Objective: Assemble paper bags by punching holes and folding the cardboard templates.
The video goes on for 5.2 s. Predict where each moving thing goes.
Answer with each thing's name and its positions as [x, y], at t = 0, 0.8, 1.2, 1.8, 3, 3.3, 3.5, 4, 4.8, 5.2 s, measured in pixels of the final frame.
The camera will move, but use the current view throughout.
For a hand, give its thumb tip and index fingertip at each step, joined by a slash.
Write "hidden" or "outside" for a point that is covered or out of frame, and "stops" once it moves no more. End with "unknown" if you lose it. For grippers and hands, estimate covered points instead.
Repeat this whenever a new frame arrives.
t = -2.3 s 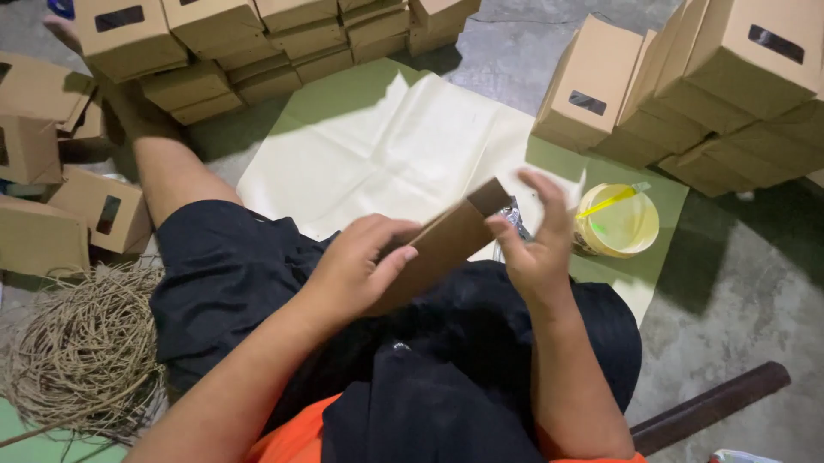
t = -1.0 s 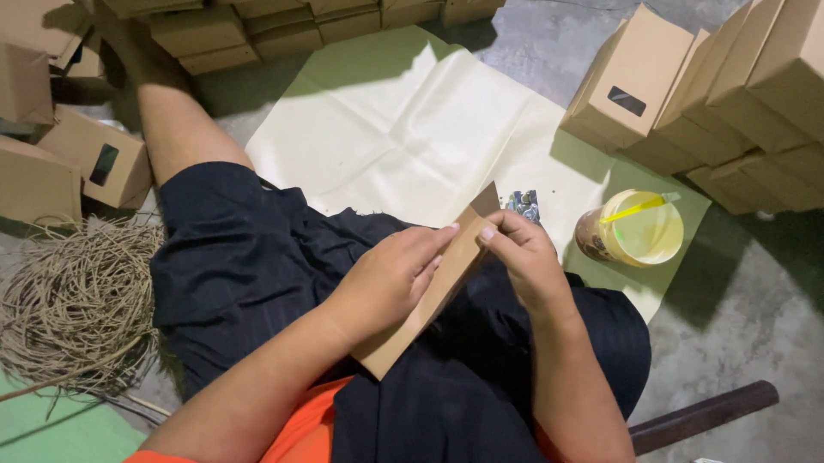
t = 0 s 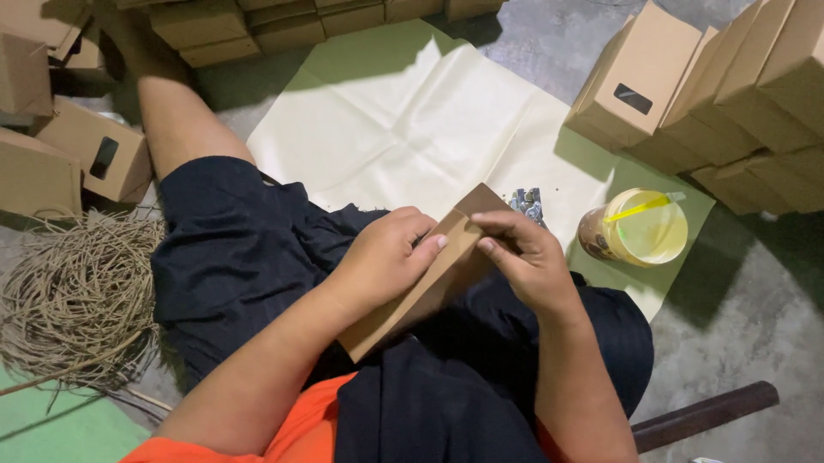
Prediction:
brown paper bag with window: [431, 277] [440, 309] [444, 249] [447, 256] [443, 297] [438, 305] [437, 310] [434, 316] [432, 276] [461, 269]
left hand: [439, 237]/[441, 237] [456, 262]/[457, 268] [414, 217]/[419, 226] [414, 231]/[409, 237] [424, 239]/[432, 243] [425, 238]/[445, 228] [417, 231]/[448, 218] [409, 244]/[438, 235] [443, 230]/[455, 218] [480, 246]/[483, 230]
right hand: [480, 240]/[475, 214] [473, 245]/[472, 236] [565, 203]/[566, 169] [489, 228]/[497, 219] [490, 238]/[482, 223] [490, 241]/[479, 223] [488, 243]/[475, 226] [480, 256]/[467, 240] [496, 238]/[497, 200] [481, 228]/[486, 228]

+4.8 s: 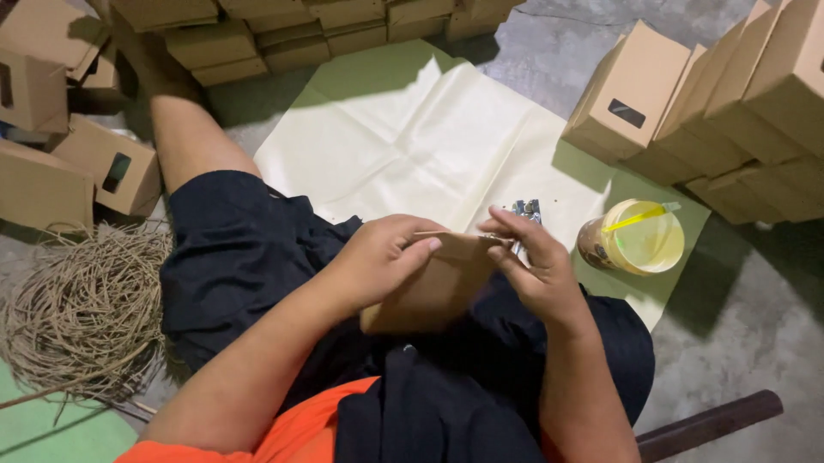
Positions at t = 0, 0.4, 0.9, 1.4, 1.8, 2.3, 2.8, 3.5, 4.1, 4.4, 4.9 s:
brown paper bag with window: [431, 288] [459, 281] [465, 248] [462, 229] [414, 164] [460, 142] [477, 121] [377, 102] [386, 106] [396, 93] [440, 83]
metal hole punch: [525, 215] [525, 215] [525, 215] [525, 215] [525, 215] [525, 215] [525, 215] [527, 216] [539, 221] [557, 192] [484, 242]
left hand: [441, 243]/[453, 232] [477, 259]/[480, 244] [450, 250]/[464, 239] [430, 247]/[455, 235] [444, 250]/[460, 241] [464, 260]/[477, 250] [477, 235]/[475, 215] [419, 199]/[409, 186] [421, 193]/[413, 182] [431, 189]/[421, 175] [473, 187]/[459, 165]
right hand: [493, 250]/[492, 214] [478, 241]/[483, 241] [492, 231]/[485, 230] [498, 230]/[496, 221] [530, 215]/[489, 225] [508, 229]/[498, 225] [496, 233]/[486, 235] [520, 214]/[530, 218] [532, 239]/[549, 236] [535, 201]/[537, 201] [461, 283]/[475, 246]

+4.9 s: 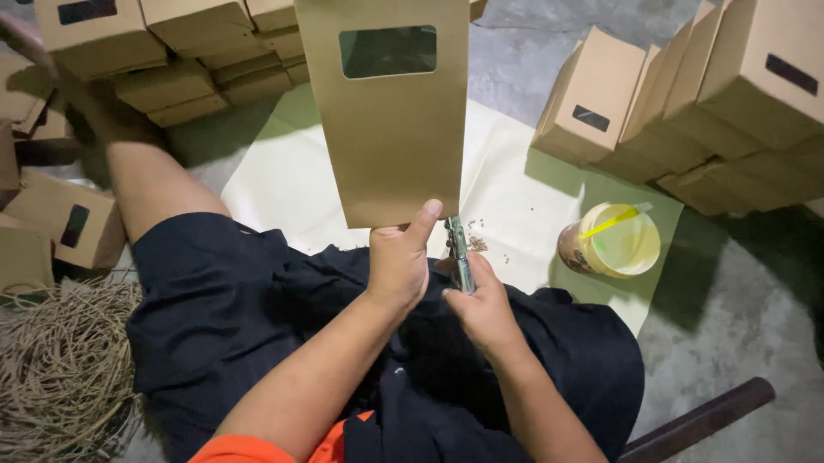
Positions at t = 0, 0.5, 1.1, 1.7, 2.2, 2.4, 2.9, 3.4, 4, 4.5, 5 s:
brown paper bag with window: [393, 103] [411, 125] [413, 133] [414, 133] [408, 132] [406, 133] [419, 136] [433, 124] [404, 87] [421, 109] [469, 118]
metal hole punch: [458, 251] [476, 244] [475, 245] [473, 247] [467, 247] [466, 245] [462, 245] [471, 232] [504, 197] [493, 234] [493, 234]
left hand: [437, 200]/[422, 180] [459, 212]/[442, 195] [457, 215]/[444, 200] [455, 215]/[443, 199] [456, 214]/[442, 195] [457, 214]/[442, 197] [464, 213]/[449, 205] [469, 201]/[454, 193] [444, 162]/[427, 159] [454, 187]/[438, 173] [441, 196]/[432, 187]
right hand: [439, 294]/[450, 256] [444, 284]/[447, 254] [446, 281]/[446, 256] [447, 282]/[447, 260] [450, 280]/[455, 271] [444, 274]/[467, 255] [436, 271]/[443, 251] [447, 256]/[455, 234] [503, 227]/[523, 200] [495, 196]/[478, 190] [504, 199]/[502, 199]

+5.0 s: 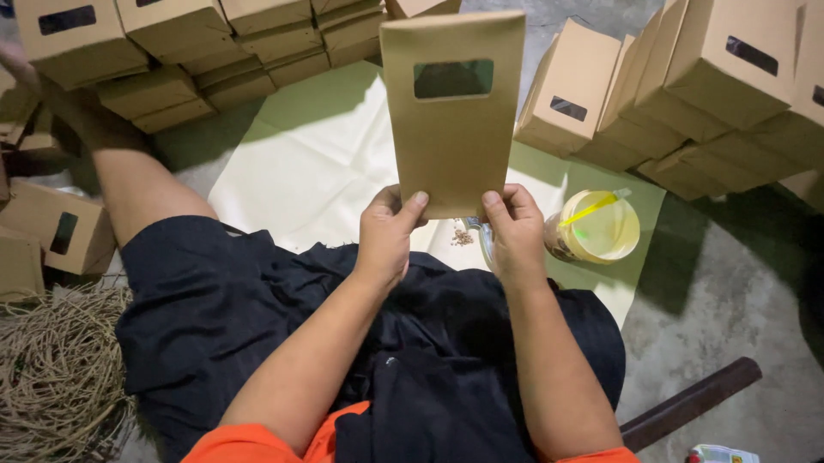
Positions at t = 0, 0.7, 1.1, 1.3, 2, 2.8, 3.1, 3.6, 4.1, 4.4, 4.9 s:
brown paper bag with window: [451, 116] [447, 116] [437, 120] [404, 109] [377, 104] [413, 86] [418, 89] [438, 95] [436, 93] [441, 102] [457, 96]
metal hole punch: [483, 235] [483, 235] [483, 235] [483, 235] [497, 210] [449, 223] [448, 222] stops
left hand: [426, 194]/[418, 186] [435, 201]/[433, 196] [425, 203]/[421, 190] [405, 194]/[405, 185] [391, 187]/[388, 176] [409, 171]/[410, 162] [410, 173]/[409, 163] [427, 180]/[426, 170] [425, 176]/[425, 167] [423, 185]/[421, 177] [427, 187]/[422, 172]
right hand: [488, 194]/[487, 194] [461, 201]/[463, 198] [464, 205]/[464, 196] [478, 206]/[491, 202] [503, 232]/[517, 219] [456, 261]/[439, 234] [455, 263]/[437, 235] [452, 263]/[435, 234] [444, 254]/[450, 233] [422, 249]/[428, 238] [428, 249]/[428, 234]

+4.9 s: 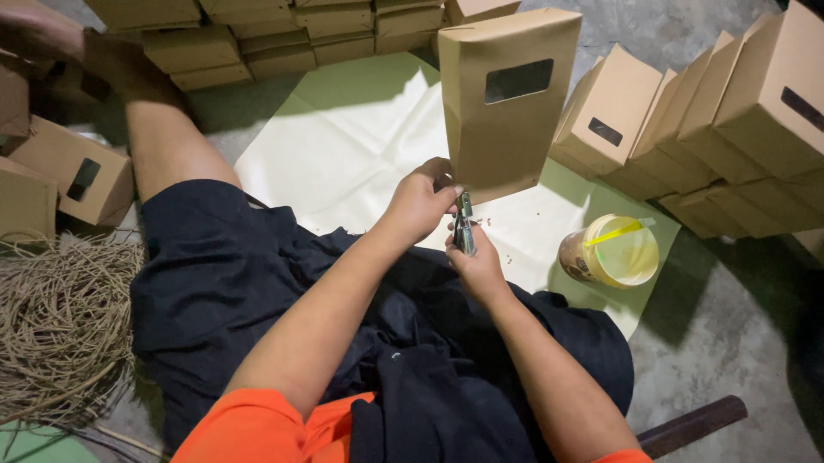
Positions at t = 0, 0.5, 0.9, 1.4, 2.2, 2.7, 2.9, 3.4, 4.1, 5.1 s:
brown paper bag with window: [506, 103] [534, 113] [532, 110] [464, 83] [470, 205] [486, 126] [504, 118] outside outside outside
metal hole punch: [463, 223] [469, 223] [472, 218] [492, 215] [502, 263] stops
brown paper bag with window: [613, 107] [613, 107] [613, 107] [613, 107] [613, 107] [613, 107] [613, 107] [613, 107] [613, 107] [630, 128]
left hand: [461, 188]/[456, 172] [469, 191]/[475, 173] [471, 183]/[473, 169] [446, 153]/[443, 140] [386, 203]/[401, 195] [443, 199]/[441, 192] [463, 204]/[458, 197] [430, 255]/[437, 229] [427, 254]/[433, 227] [381, 231]/[373, 200]
right hand: [447, 249]/[448, 235] [450, 251]/[452, 232] [456, 248]/[458, 232] [483, 249]/[497, 211] [480, 238]/[514, 197] [505, 213]/[521, 194] [523, 203]/[540, 188] [549, 45]/[566, 28] [502, 22]/[501, 11] [586, 191]/[600, 169]

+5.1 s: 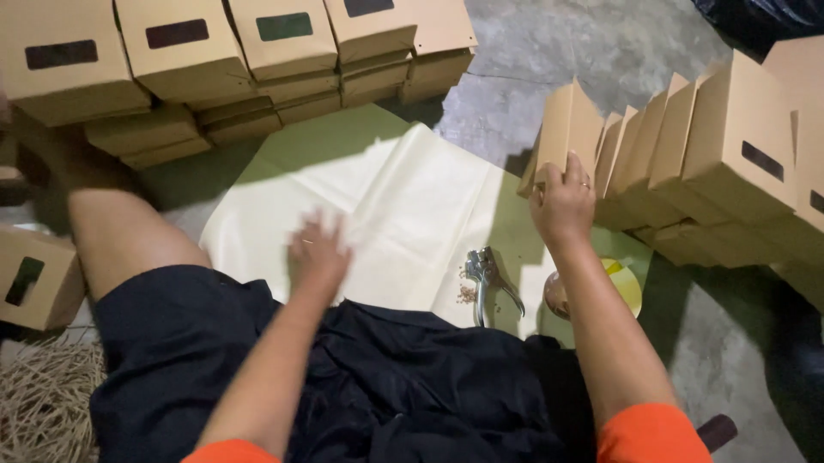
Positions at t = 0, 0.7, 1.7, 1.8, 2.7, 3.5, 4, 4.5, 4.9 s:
brown paper bag with window: [568, 135] [445, 222] [429, 336] [429, 336] [410, 339] [412, 322] [414, 318] [415, 274] [438, 270]
left hand: [351, 248]/[340, 219] [384, 220]/[377, 193] [412, 345]/[421, 314] [412, 343]/[421, 314] [424, 341]/[430, 316] [400, 323]/[396, 312] [409, 317]/[406, 320] [368, 274]/[367, 262] [379, 275]/[334, 225]
right hand: [539, 193]/[549, 172] [517, 288]/[526, 257] [443, 343]/[461, 334] [442, 342]/[460, 331] [457, 328]/[460, 310] [456, 316]/[459, 312] [428, 322]/[433, 320] [528, 296]/[549, 253] [452, 305]/[488, 254]

